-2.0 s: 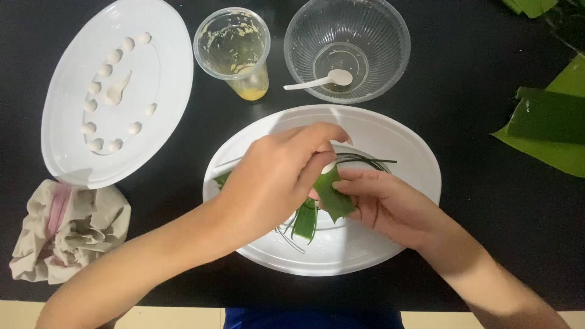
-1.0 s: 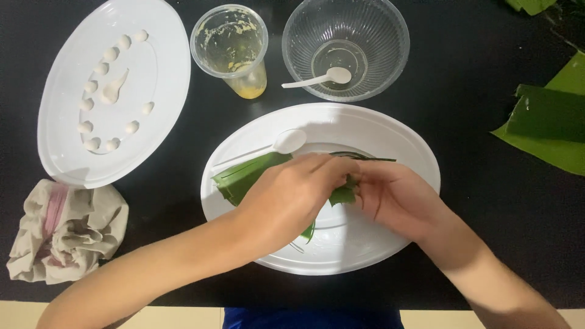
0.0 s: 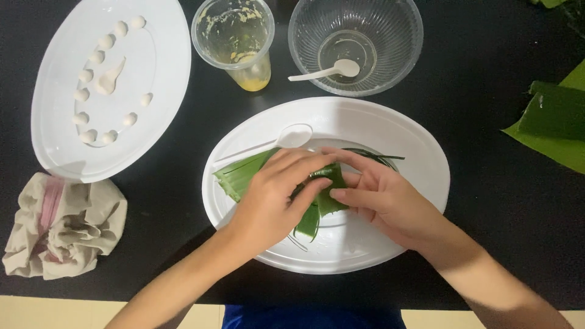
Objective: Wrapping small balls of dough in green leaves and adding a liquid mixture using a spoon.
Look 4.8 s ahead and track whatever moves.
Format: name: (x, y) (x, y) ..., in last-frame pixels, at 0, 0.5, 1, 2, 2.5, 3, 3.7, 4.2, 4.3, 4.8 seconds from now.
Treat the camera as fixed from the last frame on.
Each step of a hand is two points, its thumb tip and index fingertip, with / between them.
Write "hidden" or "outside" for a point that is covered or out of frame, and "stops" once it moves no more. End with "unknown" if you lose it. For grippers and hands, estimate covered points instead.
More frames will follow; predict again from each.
small green leaf wrapper: (329, 187) (323, 184) (322, 183) (338, 172) (324, 186) (316, 191) (316, 192) (320, 181) (320, 182) (321, 186)
left hand: (325, 182)/(335, 160) (321, 183)/(334, 155) (316, 171)/(325, 156) (323, 188)/(339, 173) (318, 184)/(324, 165) (317, 192)/(338, 174) (318, 184)/(320, 176) (319, 186)/(319, 158) (316, 186)/(318, 162) (322, 193)/(328, 180)
right hand: (336, 193)/(317, 153) (334, 190)/(320, 154) (333, 181)/(315, 189) (348, 176)/(319, 171) (326, 203)/(308, 188) (325, 203)/(307, 180) (322, 199)/(309, 191) (324, 199)/(316, 186) (325, 198)/(319, 184) (329, 204)/(320, 185)

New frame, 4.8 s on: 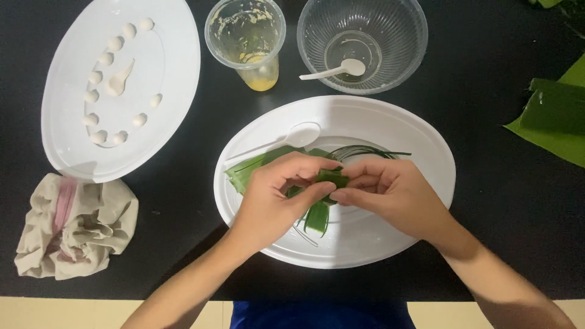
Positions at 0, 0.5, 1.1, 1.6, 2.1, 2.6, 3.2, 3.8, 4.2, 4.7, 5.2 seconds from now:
small green leaf wrapper: (331, 181) (330, 185) (328, 182) (325, 178) (289, 158) (282, 157) (279, 157) (285, 157) (286, 153) (323, 178) (320, 176)
thin green leaf tying strip: hidden hidden hidden hidden hidden hidden hidden (346, 152) (350, 192) (333, 154) (295, 162)
left hand: (333, 187)/(339, 174) (335, 184)/(332, 167) (333, 187)/(330, 162) (329, 183)/(326, 161) (286, 152)/(283, 130) (278, 150)/(275, 130) (275, 150)/(271, 130) (279, 154)/(278, 130) (280, 152)/(279, 131) (325, 184)/(320, 153) (313, 178)/(305, 175)
right hand: (338, 198)/(328, 181) (337, 195)/(329, 183) (334, 200)/(329, 191) (334, 195)/(331, 183) (372, 167)/(368, 155) (363, 181)/(358, 170) (377, 155)/(367, 144) (380, 163)/(371, 153) (379, 196)/(384, 213) (336, 161)/(333, 155) (332, 179)/(328, 170)

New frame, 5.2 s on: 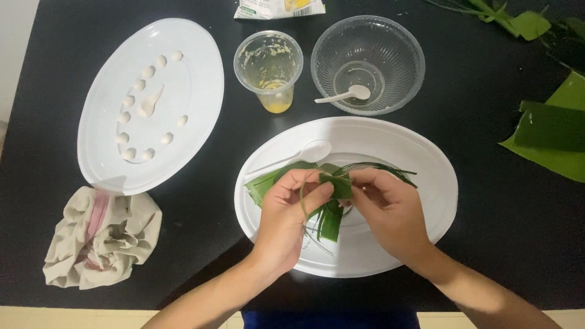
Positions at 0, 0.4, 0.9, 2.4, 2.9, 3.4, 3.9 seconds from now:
small green leaf wrapper: (335, 186) (332, 189) (324, 182) (331, 193) (332, 195) (328, 190) (336, 190)
thin green leaf tying strip: (313, 175) (305, 168) (298, 168) (324, 152) (328, 151) (316, 156) (346, 167)
left hand: (329, 188)/(322, 185) (322, 186)/(310, 166) (312, 179)/(305, 168) (321, 190)/(320, 163) (321, 191)/(322, 163) (319, 184)/(315, 169) (327, 190)/(327, 171)
right hand: (346, 190)/(341, 181) (343, 195)/(339, 188) (332, 207)/(331, 203) (349, 201)/(351, 195) (338, 218)/(333, 205) (335, 224)/(325, 215) (351, 192)/(349, 176)

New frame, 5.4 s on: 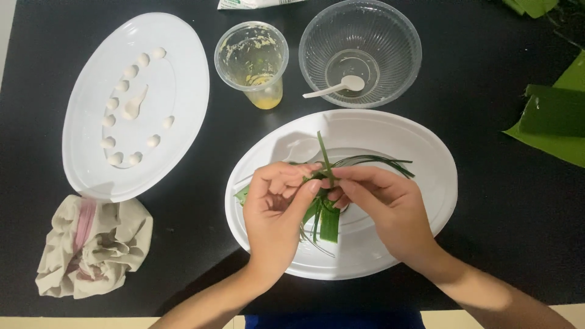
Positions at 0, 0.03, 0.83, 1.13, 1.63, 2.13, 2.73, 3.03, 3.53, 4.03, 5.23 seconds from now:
small green leaf wrapper: (320, 187) (320, 187) (322, 188) (324, 187) (326, 185) (325, 185) (326, 187) (326, 187) (325, 185) (333, 187) (342, 182)
thin green leaf tying strip: (327, 164) (326, 165) (328, 172) (331, 173) (328, 179) (328, 178) (329, 177) (327, 180) (324, 182) (329, 184) (342, 169)
left hand: (315, 186)/(302, 175) (314, 186)/(299, 178) (322, 189)/(312, 180) (324, 190)/(321, 177) (332, 194)/(324, 167) (327, 193)/(321, 166) (317, 189)/(318, 163) (324, 193)/(319, 165) (314, 190)/(315, 162) (319, 194)/(325, 168) (320, 184)/(327, 170)
right hand: (345, 186)/(332, 173) (345, 186)/(331, 174) (337, 196)/(328, 187) (333, 198)/(330, 188) (337, 192)/(330, 184) (336, 196)/(328, 189) (336, 192)/(329, 185) (334, 193)/(329, 191) (333, 196)/(327, 185) (340, 179)/(330, 173) (347, 173)/(340, 169)

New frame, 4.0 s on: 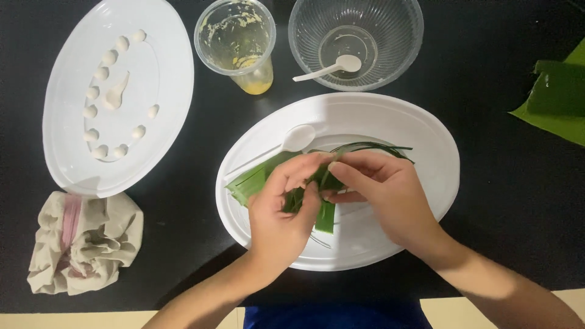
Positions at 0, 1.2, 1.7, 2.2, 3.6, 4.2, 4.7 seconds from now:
small green leaf wrapper: (327, 177) (337, 171) (335, 174) (339, 168) (345, 168) (348, 163) (343, 168)
thin green leaf tying strip: (323, 174) (336, 158) (336, 158) (342, 154) (343, 156) (344, 154) (340, 158)
left hand: (312, 186)/(318, 158) (313, 175)/(320, 160) (305, 181)/(321, 172) (322, 179)/(320, 159) (327, 186)/(319, 168) (319, 176)/(319, 166) (327, 187)/(316, 172)
right hand: (335, 169)/(325, 161) (342, 162)/(335, 157) (341, 164)/(335, 160) (347, 160)/(342, 155) (353, 155)/(345, 153) (358, 151)/(353, 150) (353, 156)/(346, 153)

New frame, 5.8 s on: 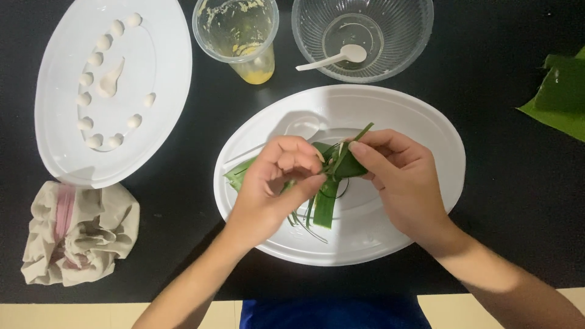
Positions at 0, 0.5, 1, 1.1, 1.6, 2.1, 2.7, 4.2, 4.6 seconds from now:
small green leaf wrapper: (346, 161) (340, 162) (338, 160) (338, 157) (330, 159) (325, 163) (334, 163) (352, 153) (356, 152)
thin green leaf tying strip: (344, 153) (340, 150) (340, 146) (341, 145) (335, 150) (333, 153) (347, 152) (363, 142) (368, 141)
left hand: (320, 177)/(318, 160) (325, 178)/(322, 157) (319, 170)/(313, 149) (318, 167)/(312, 148) (324, 173)/(319, 144) (327, 171)/(324, 147) (337, 182)/(322, 147) (329, 181)/(319, 145) (327, 181)/(321, 146)
right hand: (358, 148)/(351, 143) (352, 151)/(345, 145) (351, 149)/(345, 137) (352, 149)/(346, 137) (346, 155)/(339, 139) (340, 162)/(336, 138) (349, 151)/(341, 142) (380, 127)/(371, 130) (386, 123)/(375, 130)

